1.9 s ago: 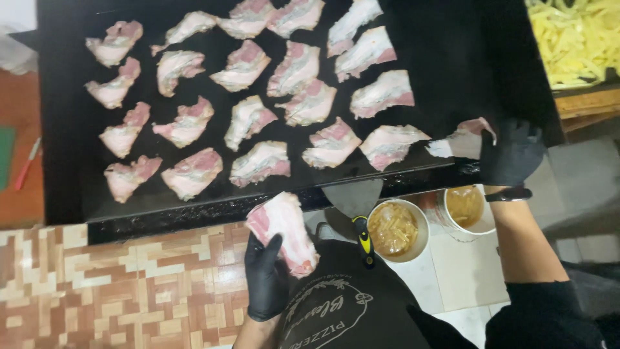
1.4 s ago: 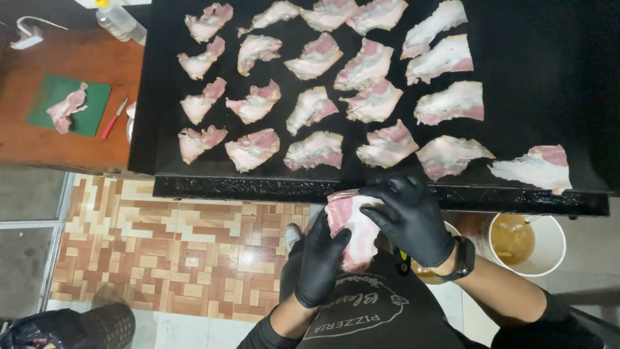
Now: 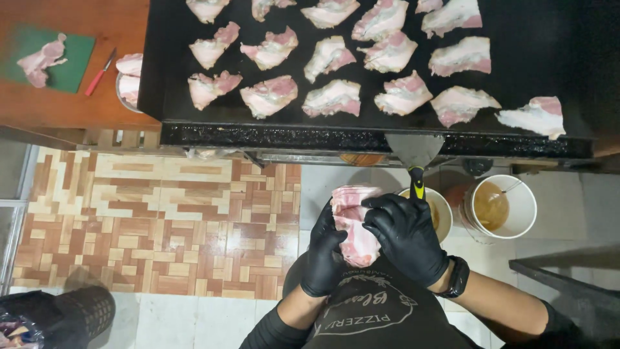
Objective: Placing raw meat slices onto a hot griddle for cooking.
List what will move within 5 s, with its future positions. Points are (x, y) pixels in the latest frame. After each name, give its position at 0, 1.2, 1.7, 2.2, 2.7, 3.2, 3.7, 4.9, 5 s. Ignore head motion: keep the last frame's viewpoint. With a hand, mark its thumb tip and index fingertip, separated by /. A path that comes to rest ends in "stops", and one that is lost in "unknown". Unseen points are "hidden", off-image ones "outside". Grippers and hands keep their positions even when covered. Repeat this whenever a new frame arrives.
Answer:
stack of raw bacon slices: (356, 226) (368, 238) (386, 252) (457, 254) (454, 262) (409, 246) (404, 249) (440, 261) (438, 261)
raw bacon slice: hidden (565, 118) (512, 72) (562, 84) stops
raw bacon slice: hidden hidden hidden hidden hidden (458, 284) (559, 37) stops
left hand: (345, 232)/(350, 194) (366, 245)/(355, 222) (385, 258)/(369, 238) (440, 259)/(415, 230) (448, 258)/(424, 232) (395, 246)/(392, 225) (401, 250)/(386, 233) (442, 264)/(406, 233) (440, 264)/(407, 235)
right hand: (373, 229)/(370, 216) (554, 122)/(561, 110) (531, 55)/(542, 57) (476, 234)/(469, 214) (457, 247)/(448, 231) (487, 279)/(482, 270) (581, 25)/(591, 14) (447, 247)/(438, 233) (443, 245)/(436, 230)

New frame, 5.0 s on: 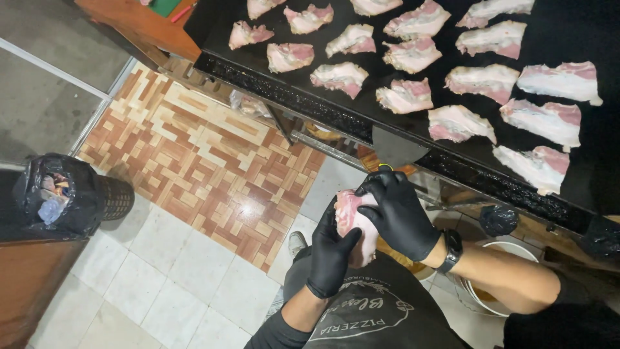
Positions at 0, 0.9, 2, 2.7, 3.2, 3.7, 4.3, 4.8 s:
stack of raw bacon slices: (356, 226) (338, 205) (351, 198) (337, 211) (292, 200) (291, 184) (298, 163) (295, 190)
raw bacon slice: hidden (420, 205) (581, 21) stops
raw bacon slice: hidden hidden hidden hidden hidden hidden (536, 32) (570, 5)
left hand: (359, 233)/(344, 199) (336, 207)/(329, 187) (345, 202)/(332, 179) (339, 217)/(330, 187) (298, 206)/(296, 175) (277, 174)/(302, 164) (293, 164)/(289, 150) (293, 192)/(279, 179)
right hand: (361, 210)/(359, 192) (447, 172)/(440, 158) (449, 100)/(448, 85) (342, 200)/(339, 178) (286, 188)/(284, 172) (303, 205)/(292, 186) (545, 22)/(548, 15) outside

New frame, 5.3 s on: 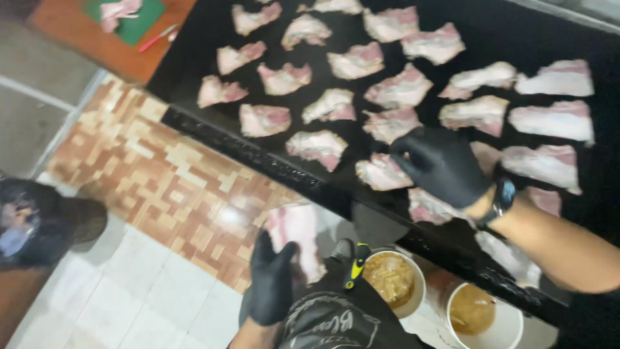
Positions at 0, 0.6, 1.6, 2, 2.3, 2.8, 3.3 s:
stack of raw bacon slices: (294, 239) (293, 253) (233, 270) (242, 261) (242, 256) (171, 213) (119, 200)
left hand: (292, 250)/(274, 222) (297, 258)/(279, 221) (260, 237)/(257, 228) (257, 237)/(251, 217) (269, 232)/(265, 210) (195, 198)/(193, 177) (144, 186)/(144, 166)
right hand: (397, 157)/(397, 147) (297, 245)/(292, 217) (244, 245)/(231, 221) (254, 232)/(245, 214) (253, 226)/(247, 214) (175, 188)/(170, 177) (128, 186)/(119, 170)

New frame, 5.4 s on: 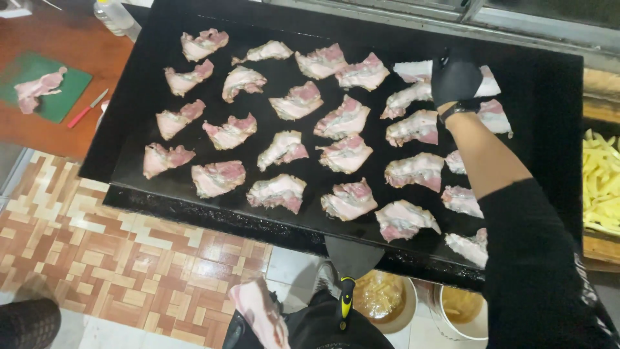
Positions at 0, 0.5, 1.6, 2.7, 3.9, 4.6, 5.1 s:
stack of raw bacon slices: (260, 312) (285, 309) outside (328, 297) (333, 311) (375, 341) (377, 335)
narrow pale bacon slice: (415, 71) (453, 60) stops
wide striped bacon slice: hidden hidden hidden outside (538, 218) (561, 235) (561, 235)
left hand: (274, 346)/(275, 326) (295, 314)/(288, 271) outside/(340, 309) (325, 306)/(316, 280) (333, 318)/(326, 292) (381, 348)/(366, 303) (375, 342)/(366, 305)
right hand: (435, 58)/(444, 53) (285, 307)/(276, 278) outside/(350, 327) outside/(510, 344) (546, 180)/(542, 175) (389, 339)/(381, 314) (386, 327)/(393, 301)

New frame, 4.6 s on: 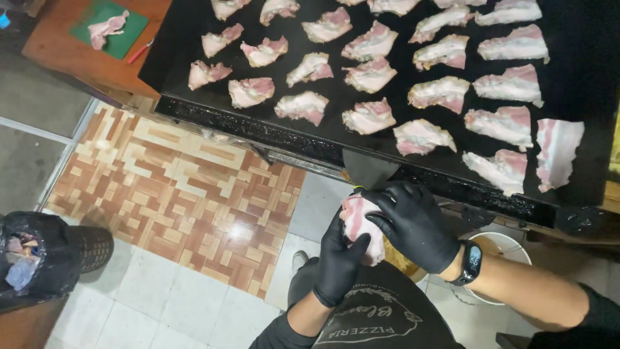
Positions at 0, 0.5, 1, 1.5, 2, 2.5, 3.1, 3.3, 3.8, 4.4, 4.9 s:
stack of raw bacon slices: (361, 228) (365, 230) (361, 232) (367, 233) (366, 239) (370, 246) (337, 210) (331, 211) (326, 208) (328, 208) (347, 208)
long raw bacon slice: hidden hidden hidden hidden hidden (374, 254) (494, 182) (586, 89) (576, 85) (558, 84) (568, 67)
left hand: (368, 239)/(357, 201) (365, 240)/(358, 209) (363, 240)/(355, 208) (365, 243)/(356, 212) (367, 244)/(363, 216) (363, 242)/(364, 212) (335, 212)/(329, 193) (329, 212)/(324, 198) (325, 213)/(317, 199) (327, 212)/(319, 197) (344, 210)/(332, 189)
right hand: (372, 221)/(366, 197) (374, 220)/(380, 194) (372, 216)/(378, 205) (371, 226)/(368, 207) (373, 225)/(372, 215) (381, 232)/(370, 222) (524, 162)/(526, 141) (603, 80)/(597, 68) (601, 51)/(588, 48) (573, 44)/(571, 39) (489, 73)/(490, 66)

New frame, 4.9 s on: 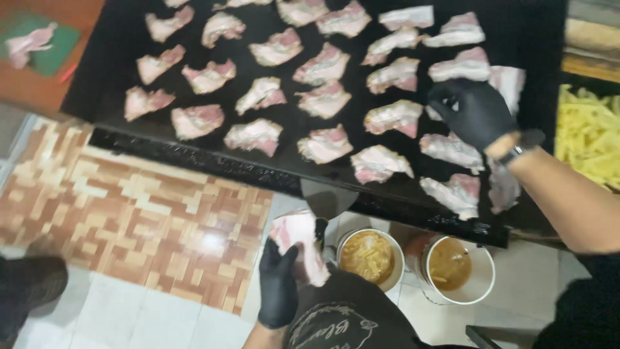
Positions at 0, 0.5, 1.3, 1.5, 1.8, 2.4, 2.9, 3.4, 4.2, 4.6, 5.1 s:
stack of raw bacon slices: (299, 246) (317, 273) (272, 254) (263, 242) (266, 234) (272, 236) (269, 239) (204, 271) (44, 198) (68, 140) (66, 51)
thin raw bacon slice: hidden hidden (319, 296) (415, 191) (528, 29) (530, 17) (316, 253) (157, 279) hidden hidden hidden
left hand: (295, 250)/(284, 226) (320, 278)/(308, 242) (267, 258)/(257, 232) (261, 249)/(248, 227) (264, 241)/(250, 222) (268, 245)/(254, 230) (254, 241)/(252, 221) (170, 268)/(188, 248) (43, 203)/(52, 186) (53, 144)/(58, 132) (35, 94)/(55, 93)
right hand: (432, 106)/(433, 98) (320, 262)/(314, 244) (338, 287)/(336, 274) (439, 173)/(429, 155) (524, 23)/(541, 18) (558, 19)/(563, 12) (317, 234)/(310, 222) (145, 267)/(142, 260) (24, 184)/(18, 167) (75, 146)/(79, 145) (59, 53)/(73, 43)

